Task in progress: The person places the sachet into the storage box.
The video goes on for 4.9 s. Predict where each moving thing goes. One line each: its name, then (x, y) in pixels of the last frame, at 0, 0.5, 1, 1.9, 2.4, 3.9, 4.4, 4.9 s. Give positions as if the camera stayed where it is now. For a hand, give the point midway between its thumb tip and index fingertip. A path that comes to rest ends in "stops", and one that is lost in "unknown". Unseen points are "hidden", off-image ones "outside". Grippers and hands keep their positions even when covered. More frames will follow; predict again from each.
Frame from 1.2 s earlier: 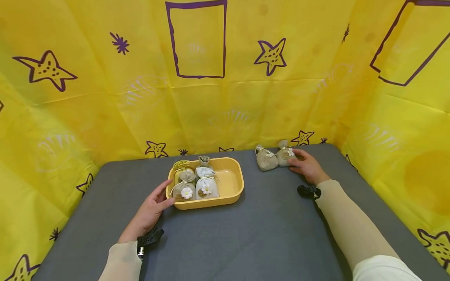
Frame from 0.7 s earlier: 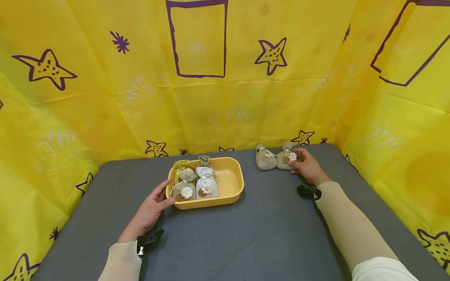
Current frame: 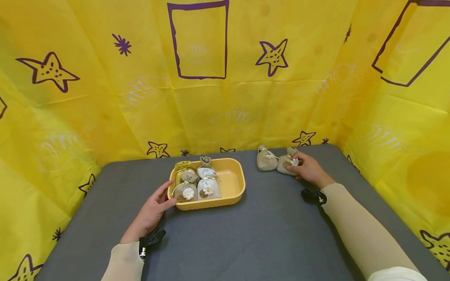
beige sachet with white flower: (288, 164) (292, 178) (283, 181) (231, 169) (227, 170) stops
right hand: (287, 166) (291, 176) (283, 180) (231, 170) (226, 170) (277, 169) (287, 162) (280, 156)

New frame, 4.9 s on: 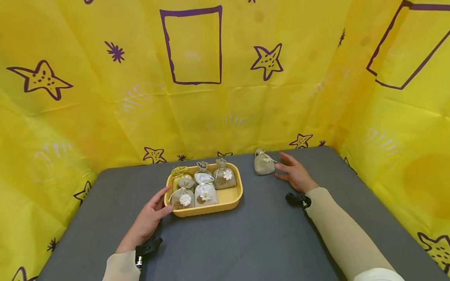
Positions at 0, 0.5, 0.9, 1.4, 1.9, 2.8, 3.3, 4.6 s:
beige sachet with white flower: (264, 164) (264, 164) (263, 164) (265, 166) (266, 168) (267, 174) (266, 175) (230, 183)
right hand: (277, 160) (268, 160) (265, 163) (266, 168) (265, 167) (267, 173) (266, 174) (229, 182)

